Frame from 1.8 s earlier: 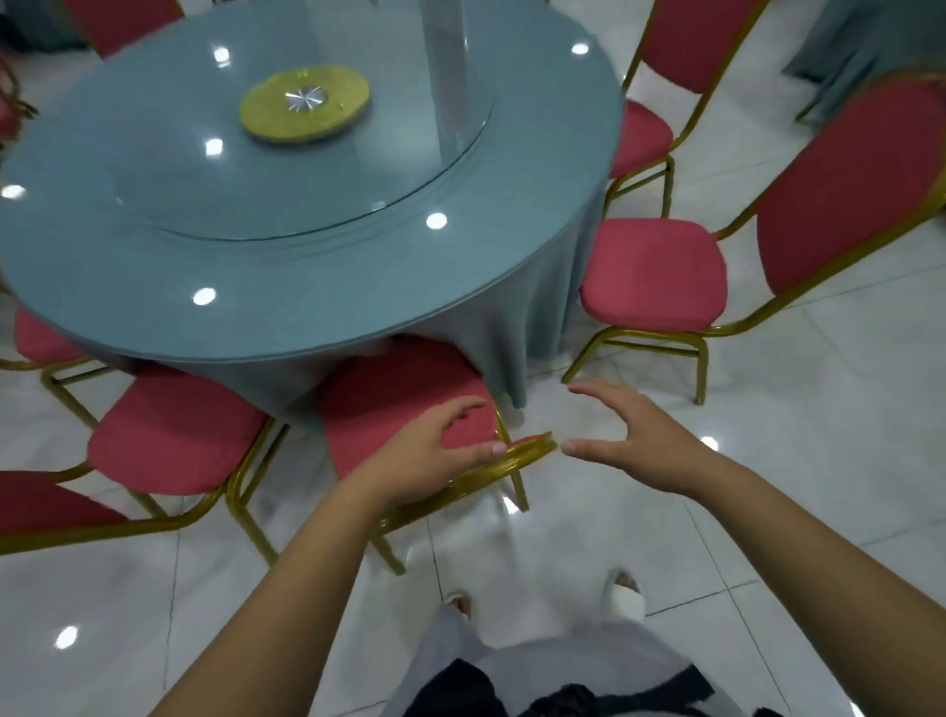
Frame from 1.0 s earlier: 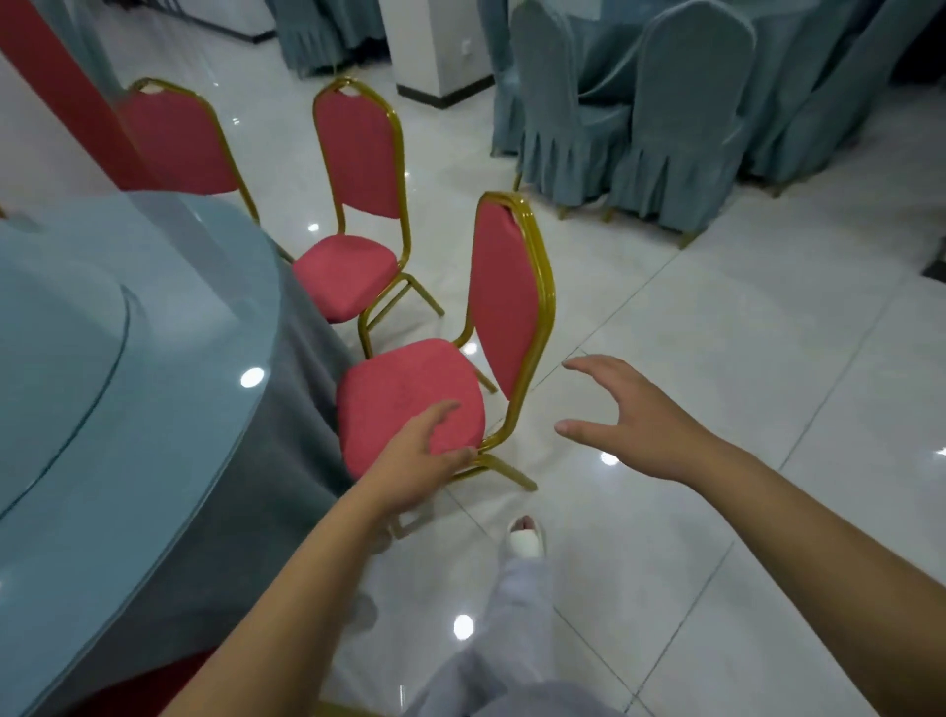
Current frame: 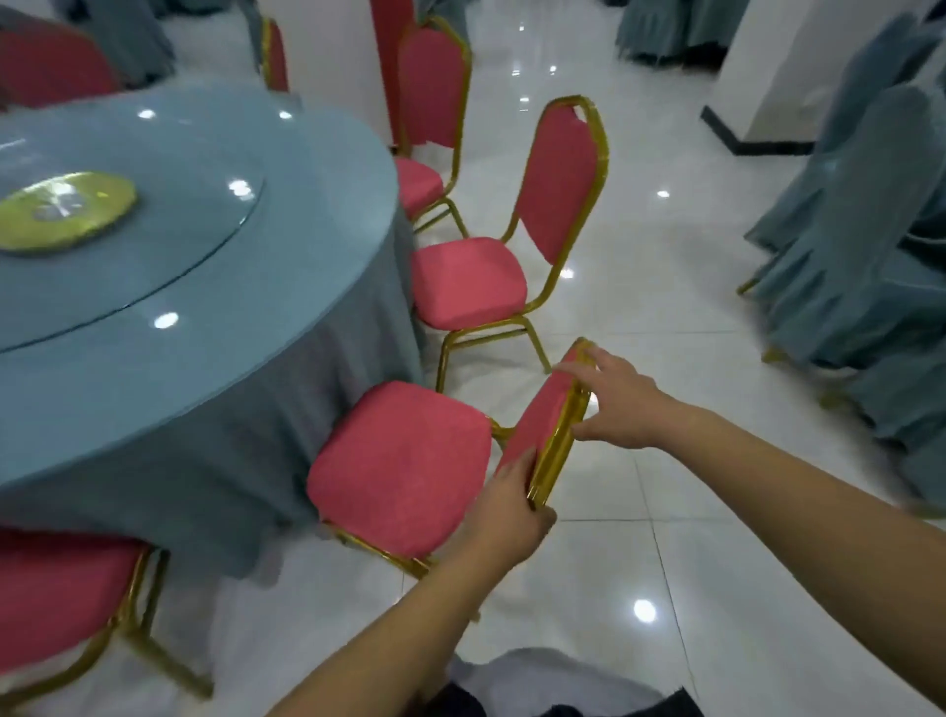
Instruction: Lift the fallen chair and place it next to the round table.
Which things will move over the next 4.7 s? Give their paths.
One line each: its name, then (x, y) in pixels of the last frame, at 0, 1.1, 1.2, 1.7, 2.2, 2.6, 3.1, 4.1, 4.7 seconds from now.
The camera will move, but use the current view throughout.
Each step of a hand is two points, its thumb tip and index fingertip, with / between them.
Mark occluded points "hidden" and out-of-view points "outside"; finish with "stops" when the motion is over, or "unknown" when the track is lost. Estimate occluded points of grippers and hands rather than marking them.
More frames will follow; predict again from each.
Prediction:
red chair with gold frame: (451, 470) (390, 548) (379, 535) (330, 483) (324, 473) (332, 465) stops
left hand: (553, 510)/(541, 445) outside/(400, 709) (363, 697)/(376, 680) (255, 592)/(274, 566) (307, 550)/(285, 527) (461, 379)/(453, 352) (609, 248)/(594, 221) (611, 142)/(580, 125) (605, 151)/(585, 141)
right hand: (561, 431)/(552, 363) (520, 549)/(502, 545) (498, 526)/(485, 528) (403, 450)/(401, 447) (394, 456)/(374, 407) (522, 369)/(516, 329) (676, 240)/(673, 211) (635, 104)/(624, 86) (579, 123)/(557, 116)

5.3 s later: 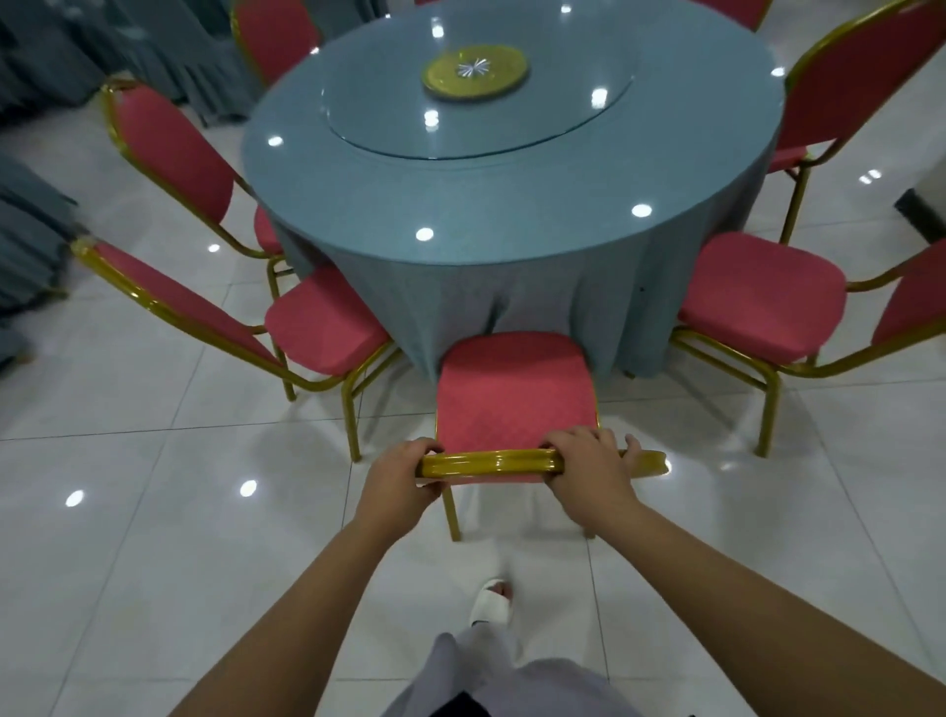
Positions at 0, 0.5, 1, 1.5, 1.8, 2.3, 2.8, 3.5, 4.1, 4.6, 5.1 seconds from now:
red chair with gold frame: (517, 421) (497, 387) (491, 390) (524, 391) stops
red chair with gold frame: (795, 303) (795, 303) (795, 303) (795, 303) (795, 303) (795, 303) (844, 287) (846, 305) (847, 361) (754, 310) (748, 296)
left hand: (444, 481)/(446, 456) (396, 413)/(396, 406) (397, 427)/(397, 416) (581, 424)/(578, 361) (830, 469)/(824, 398) outside outside outside outside outside outside
right hand: (544, 465)/(535, 449) (490, 411)/(489, 409) (491, 419)/(491, 417) (677, 425)/(706, 377) outside outside outside outside outside outside outside

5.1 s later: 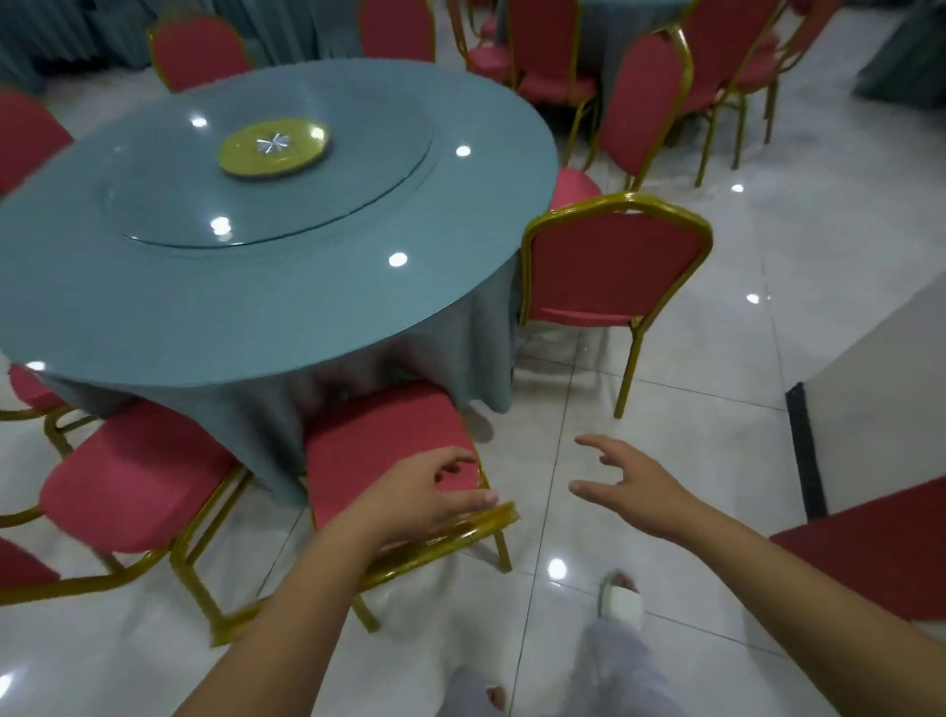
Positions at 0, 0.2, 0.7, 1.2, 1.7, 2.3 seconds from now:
red chair with gold frame: (606, 273) (606, 273) (606, 273) (607, 248) (630, 263) (703, 279)
left hand: (496, 498)/(480, 457) (583, 408)/(575, 377) (632, 264)/(609, 217) (573, 233)/(567, 225) (617, 273)/(612, 261) (782, 289)/(776, 259)
right hand: (569, 483)/(575, 435) (670, 418)/(670, 377) (736, 266)/(737, 227) (675, 232)/(666, 224) (740, 248)/(732, 243) (867, 214)/(835, 219)

